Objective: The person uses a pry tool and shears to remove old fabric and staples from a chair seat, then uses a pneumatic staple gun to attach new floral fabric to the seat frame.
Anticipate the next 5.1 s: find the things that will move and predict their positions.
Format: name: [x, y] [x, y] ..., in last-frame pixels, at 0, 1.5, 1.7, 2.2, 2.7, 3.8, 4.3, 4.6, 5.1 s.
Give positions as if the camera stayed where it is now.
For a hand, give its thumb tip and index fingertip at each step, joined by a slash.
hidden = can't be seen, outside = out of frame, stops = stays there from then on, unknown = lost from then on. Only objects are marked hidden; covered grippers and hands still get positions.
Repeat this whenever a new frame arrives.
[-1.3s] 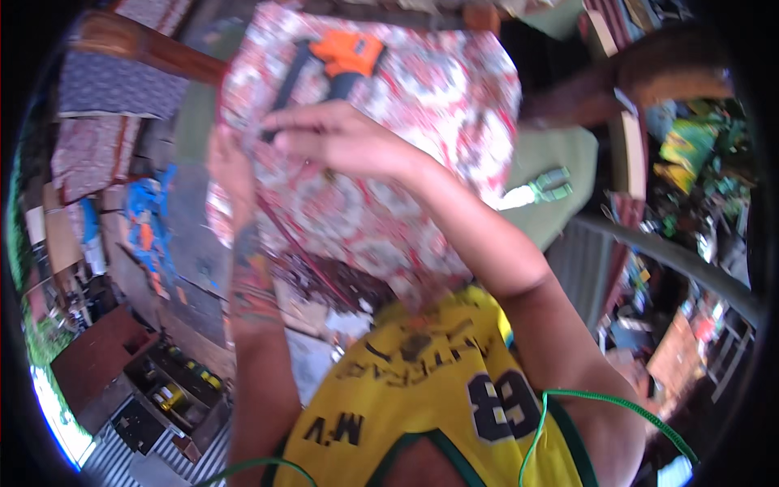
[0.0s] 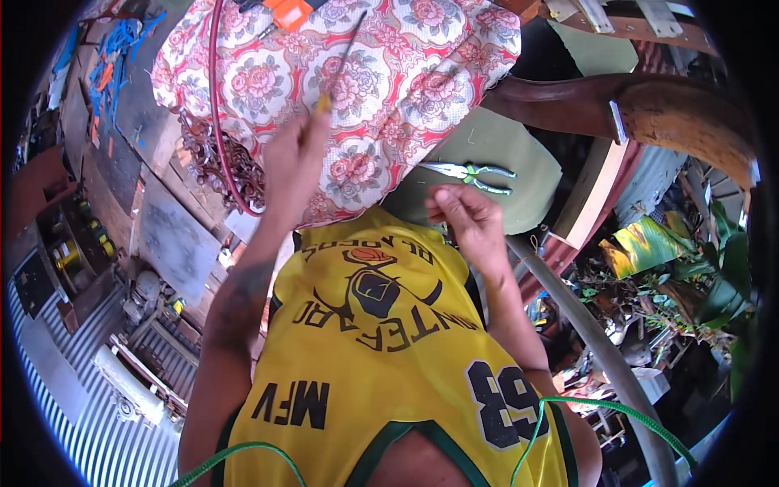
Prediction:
screwdriver with yellow and black handle: [332, 83] [473, 170] [481, 164] [471, 163] [478, 156] [477, 168] [437, 189] [434, 189] [436, 181]
left hand: [332, 123]/[326, 131] [399, 154]/[402, 108] [404, 156]/[406, 101] [403, 160]/[399, 106] [377, 128]/[399, 86] [397, 159]/[399, 156] [408, 135]/[421, 151] stops
right hand: [439, 193]/[429, 189] [475, 194]/[474, 188] [477, 193]/[481, 184] [478, 185]/[472, 183] [481, 175]/[475, 173] [481, 202]/[474, 192] [449, 219]/[447, 206] [433, 223]/[438, 213] [435, 210]/[441, 193]

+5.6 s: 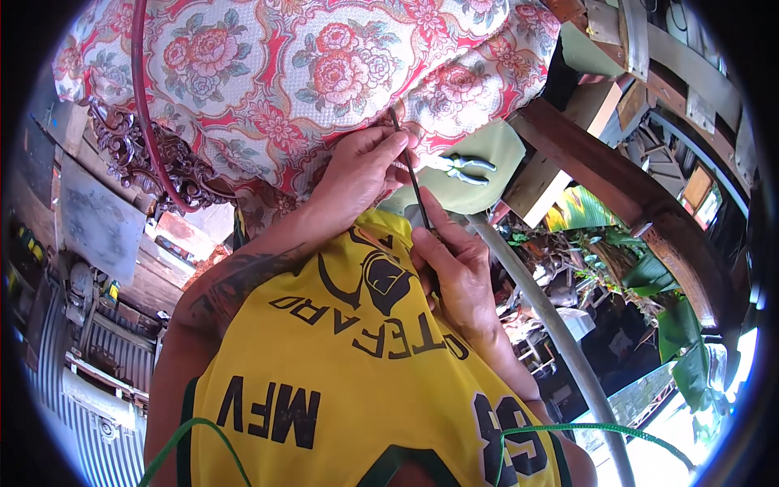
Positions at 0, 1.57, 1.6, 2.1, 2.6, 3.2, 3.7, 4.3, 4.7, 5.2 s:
screwdriver with yellow and black handle: [419, 197] [405, 190] [405, 193] [398, 187] [398, 188] [402, 188] [409, 186] [418, 182] [428, 183] [424, 181]
left hand: [405, 135]/[416, 147] [395, 135]/[412, 143] [396, 135]/[413, 142] [390, 139]/[403, 151] [390, 135]/[400, 148] [387, 132]/[397, 143] [390, 128]/[397, 136] [393, 122]/[402, 133] [372, 106]/[394, 136] [371, 105]/[399, 134]
right hand: [417, 234]/[419, 195] [406, 235]/[405, 199] [405, 234]/[405, 198] [392, 234]/[400, 197] [402, 225]/[391, 193] [413, 216]/[395, 185] [431, 207]/[401, 180] [441, 197]/[411, 172] [438, 209]/[422, 181] [435, 209]/[417, 180]

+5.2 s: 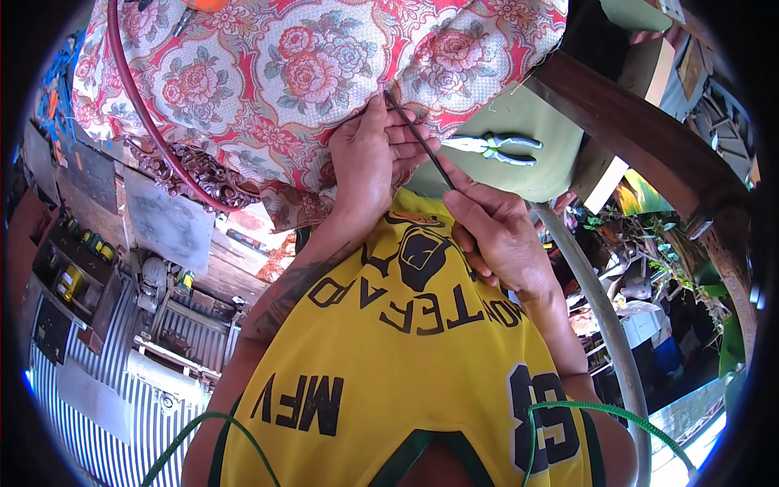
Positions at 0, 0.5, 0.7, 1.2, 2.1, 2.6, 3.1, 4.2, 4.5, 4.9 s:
screwdriver with yellow and black handle: [439, 167] [441, 172] [444, 169] [443, 166] [438, 165] [446, 158] [382, 164] [348, 149] stops
green-handled long-nose pliers: [489, 146] [489, 146] [489, 146] [489, 146] [489, 146] [489, 146] [489, 146] [461, 140] stops
left hand: [373, 93]/[414, 117] [390, 98]/[414, 115] [395, 100]/[416, 116] [400, 107]/[411, 119] [404, 107]/[407, 118] [416, 103]/[409, 118] [379, 149]/[406, 158] [355, 155]/[348, 158] [357, 154]/[350, 158] [359, 156]/[354, 153]
right hand: [450, 198]/[435, 166] [451, 204]/[440, 170] [458, 191]/[442, 166] [463, 179]/[439, 163] [447, 198]/[445, 164] [479, 176]/[438, 167] [469, 184]/[474, 158] [466, 160]/[488, 179] [461, 154]/[485, 165] [452, 151]/[483, 158]

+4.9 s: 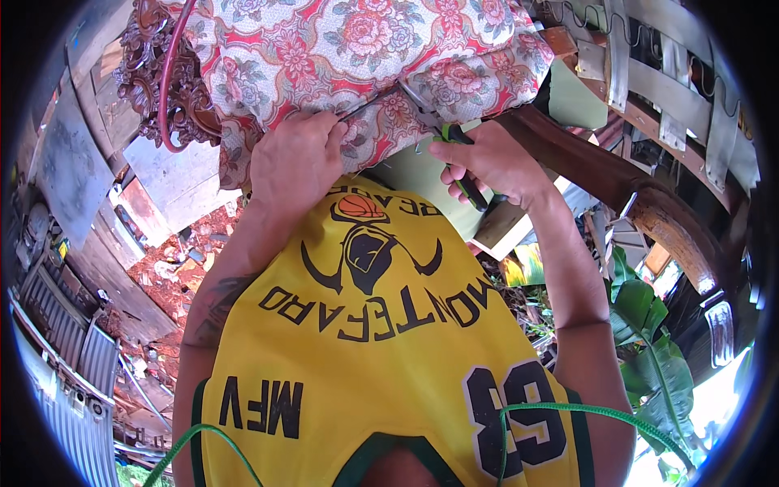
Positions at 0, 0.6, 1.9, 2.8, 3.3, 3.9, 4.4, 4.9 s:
screwdriver with yellow and black handle: [331, 124] [337, 125] [343, 122] [344, 121] [291, 111] [426, 135] [322, 44] outside
green-handled long-nose pliers: [444, 134] [456, 115] [447, 120] [433, 161] [444, 184] [442, 166] [438, 166] [448, 158]
left hand: [340, 128]/[330, 127] [343, 130]/[337, 127] [346, 137]/[345, 129] [349, 126]/[343, 119] [296, 122]/[291, 121] [402, 141]/[414, 130] [312, 60]/[323, 44] outside
right hand: [430, 148]/[446, 167] [437, 112]/[489, 138] [434, 132]/[466, 156] [418, 188]/[437, 199] [432, 201]/[446, 196] [433, 184]/[442, 175] [421, 175]/[440, 153] [431, 174]/[453, 157]

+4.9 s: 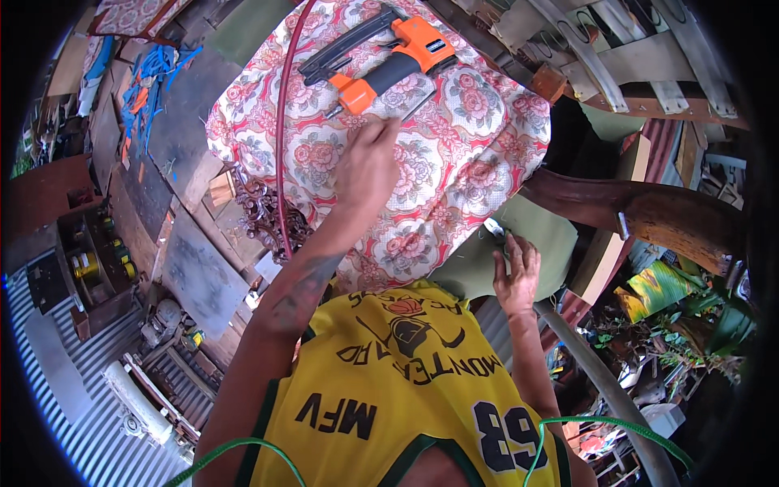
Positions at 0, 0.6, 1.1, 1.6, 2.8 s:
left hand: [388, 144]/[397, 123] [290, 45]/[277, 35] [294, 29]/[282, 33] outside [297, 34]/[312, 34]
right hand: [500, 253]/[512, 234] [490, 285]/[494, 275] [490, 290]/[494, 282] [478, 259]/[480, 249] [466, 129]/[505, 121]

